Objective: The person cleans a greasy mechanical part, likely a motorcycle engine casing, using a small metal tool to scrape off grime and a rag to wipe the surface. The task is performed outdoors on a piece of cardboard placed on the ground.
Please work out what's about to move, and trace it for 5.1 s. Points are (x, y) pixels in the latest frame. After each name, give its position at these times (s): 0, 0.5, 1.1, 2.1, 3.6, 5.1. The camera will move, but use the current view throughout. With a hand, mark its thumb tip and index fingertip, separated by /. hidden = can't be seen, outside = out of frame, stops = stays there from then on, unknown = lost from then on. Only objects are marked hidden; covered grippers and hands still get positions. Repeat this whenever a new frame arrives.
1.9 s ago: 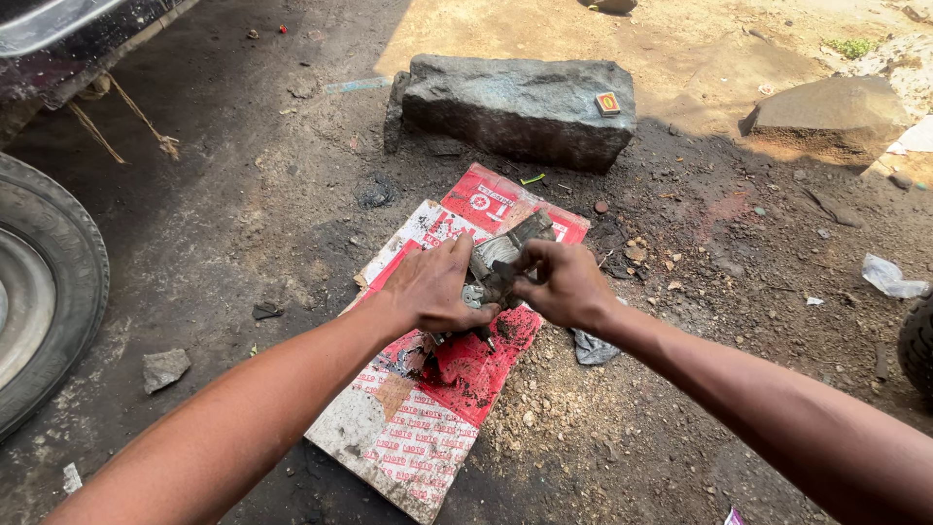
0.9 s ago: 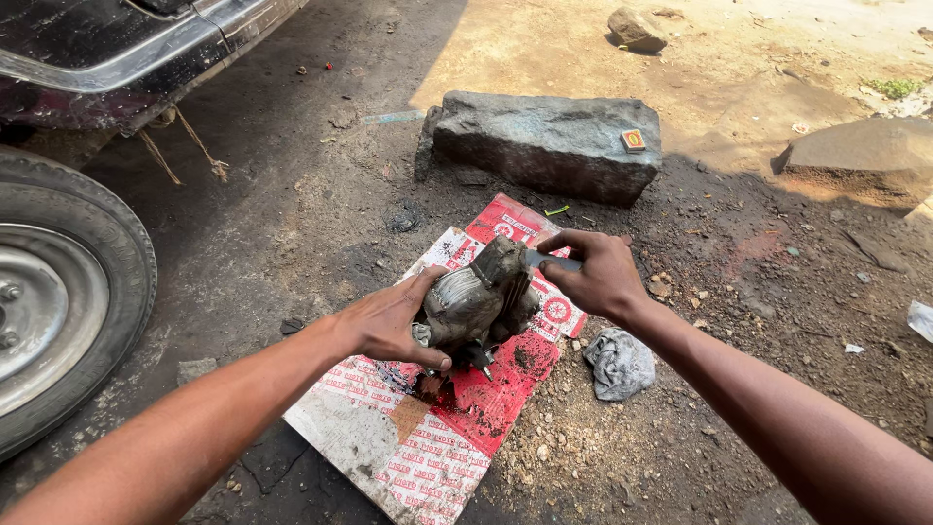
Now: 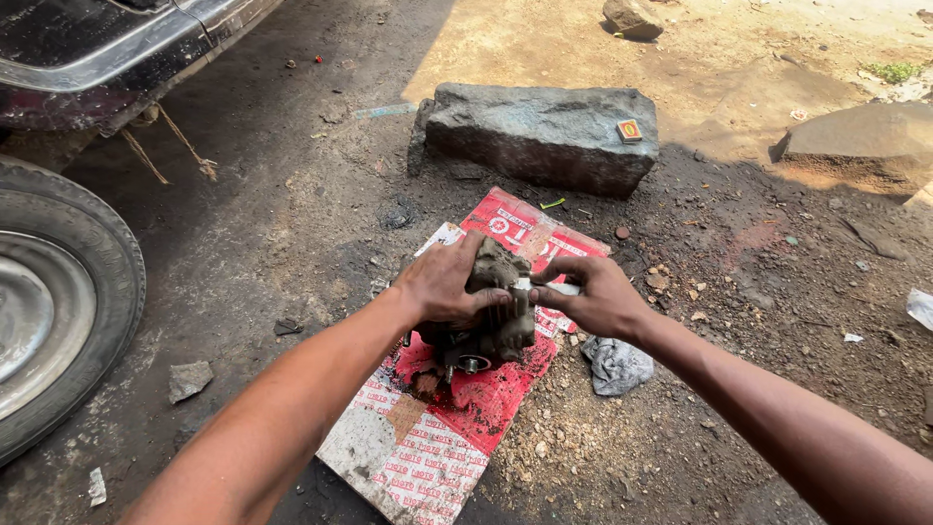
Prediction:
small flat metal scraper: (542, 287) (527, 277) (521, 264) (513, 260) (534, 263) (530, 237)
left hand: (506, 301)/(480, 245) (501, 295)/(473, 239) (514, 303)/(484, 245) (516, 302)/(477, 248) (526, 304)/(486, 255) (528, 293)/(486, 247)
right hand: (533, 297)/(537, 284) (523, 283)/(526, 287) (524, 268)/(527, 278) (514, 262)/(521, 274) (537, 269)/(550, 296) (542, 262)/(556, 274)

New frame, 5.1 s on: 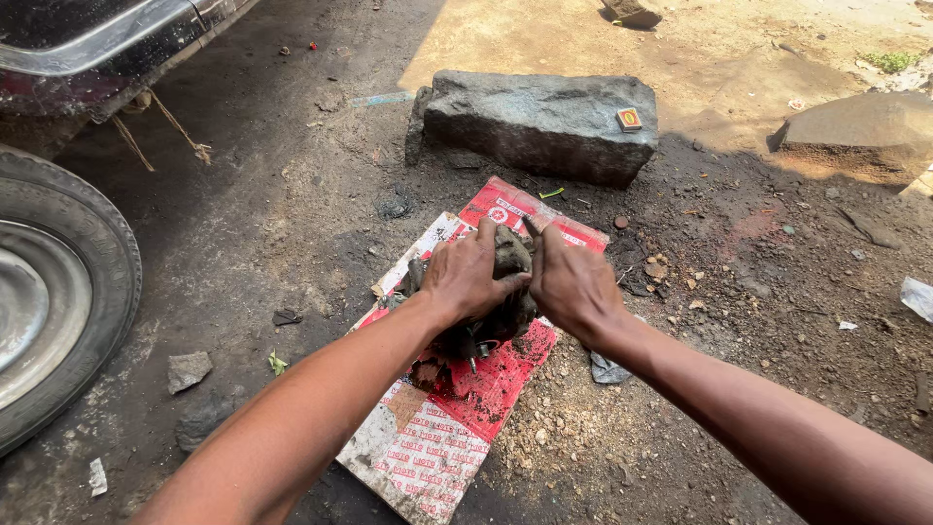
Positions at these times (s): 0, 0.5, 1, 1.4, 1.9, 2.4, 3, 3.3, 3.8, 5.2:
small flat metal scraper: (531, 226) (551, 238) (534, 223) (538, 262) (550, 213) (547, 265) (546, 261) (537, 247) (543, 192) (539, 252)
right hand: (543, 251)/(556, 263) (554, 254)/(565, 267) (551, 241)/(561, 255) (541, 270)/(550, 283) (551, 235)/(562, 252) (544, 266)/(556, 284) (548, 257)/(553, 274) (533, 251)/(539, 266) (546, 221)/(553, 235) (541, 252)/(551, 263)

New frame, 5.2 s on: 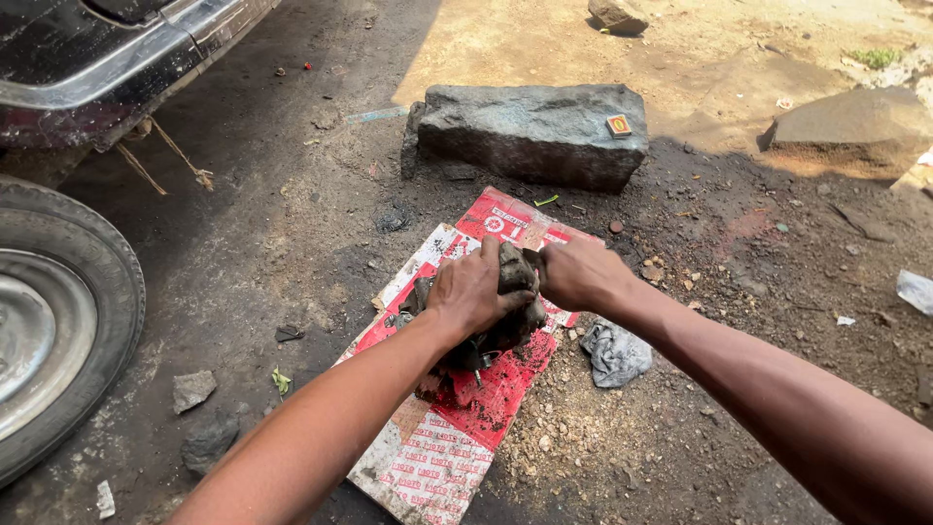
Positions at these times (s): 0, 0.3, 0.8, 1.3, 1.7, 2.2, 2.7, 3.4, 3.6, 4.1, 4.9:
small flat metal scraper: (531, 255) (518, 243) (531, 232) (533, 238) (546, 244) (543, 249) (570, 228) (576, 222) (543, 250) (528, 255) (572, 225)
left hand: (530, 298)/(490, 254) (529, 302)/(490, 251) (527, 299)/(483, 253) (525, 289)/(482, 257) (513, 304)/(493, 261) (497, 231)/(479, 263) (503, 221)/(470, 257) (511, 218)/(497, 263) (511, 219)/(507, 258) (508, 219)/(498, 262) (513, 224)/(493, 268)
right hand: (533, 255)/(543, 266) (526, 254)/(537, 262) (543, 258)/(548, 261) (534, 243)/(546, 240) (540, 251)/(536, 242) (525, 259)/(529, 243) (549, 242)/(563, 235) (555, 239)/(570, 239) (540, 253)/(559, 247) (540, 257)/(551, 250) (552, 246)/(573, 241)

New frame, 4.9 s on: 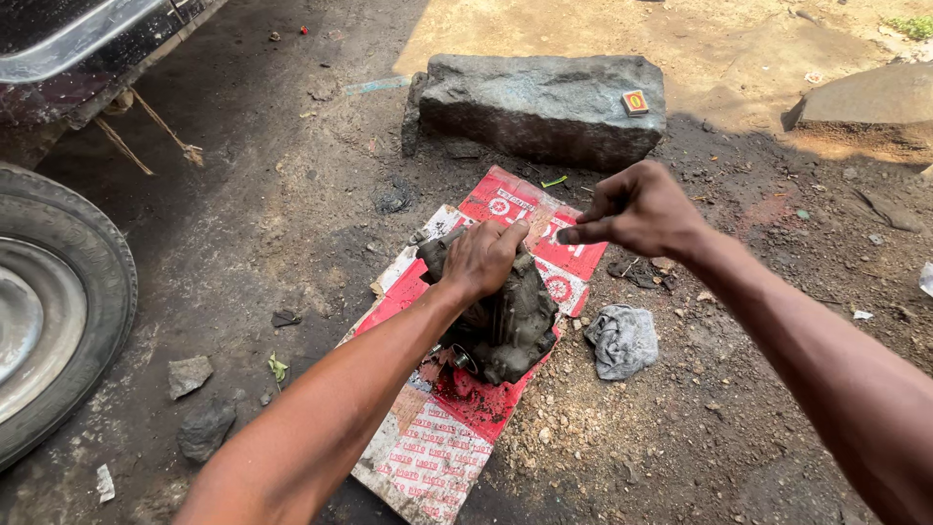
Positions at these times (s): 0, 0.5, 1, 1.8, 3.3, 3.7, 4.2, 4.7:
small flat metal scraper: (583, 227) (559, 237) (549, 260) (538, 264) (524, 265) (522, 270) (518, 256) (526, 274)
left hand: (519, 223)/(497, 268) (519, 222)/(507, 263) (522, 220)/(503, 265) (525, 229)/(504, 268) (501, 220)/(497, 262) (495, 213)/(495, 258) stops
right hand: (561, 249)/(584, 245) (546, 253)/(567, 244) (543, 273)/(567, 265) (543, 270)/(561, 261) (526, 272)/(529, 274) (522, 277)/(524, 273) (521, 260)/(523, 262) (518, 272)/(520, 278)

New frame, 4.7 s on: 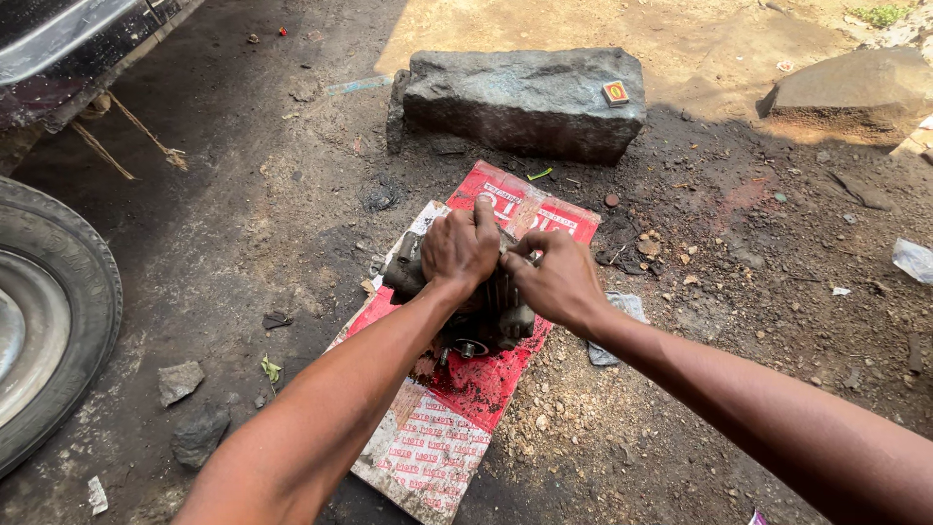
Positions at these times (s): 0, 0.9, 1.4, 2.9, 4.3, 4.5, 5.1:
small flat metal scraper: (518, 255) (516, 250) (525, 267) (534, 264) (521, 239) stops
right hand: (510, 253)/(511, 259) (516, 257)/(520, 260) (514, 264)/(517, 270) (525, 267)/(531, 274) (522, 246)/(525, 236) (524, 242)/(528, 234) (520, 249)/(523, 244)

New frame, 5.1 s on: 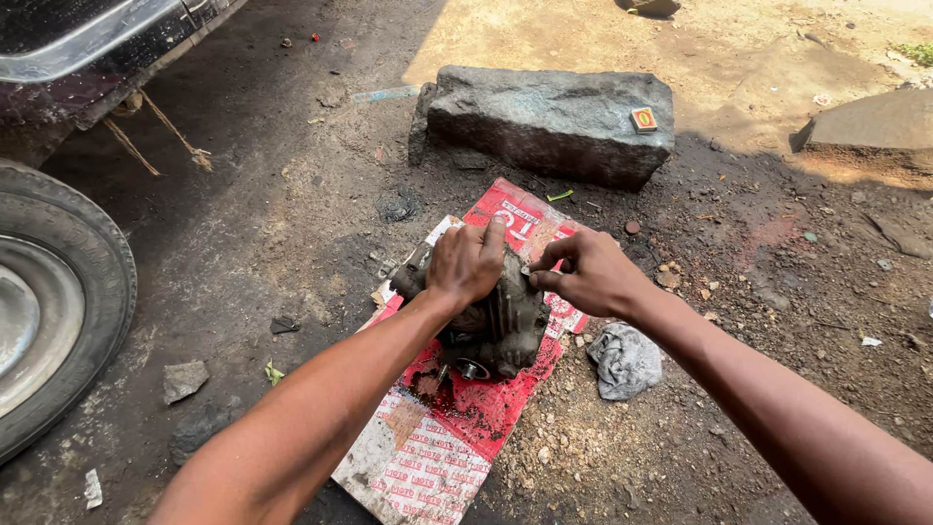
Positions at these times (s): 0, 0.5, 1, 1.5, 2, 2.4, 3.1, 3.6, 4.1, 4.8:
small flat metal scraper: (534, 271) (529, 271) (527, 263) (515, 257) (520, 253) (519, 263) (514, 258) (514, 262) stops
right hand: (536, 280)/(539, 275) (531, 276)/(530, 265) (526, 268)/(525, 257) (518, 261)/(516, 269) (521, 250)/(518, 268) (519, 263)/(517, 268) (520, 265)/(521, 280) (525, 261)/(521, 273) (521, 258)/(519, 274) (530, 261)/(532, 275)

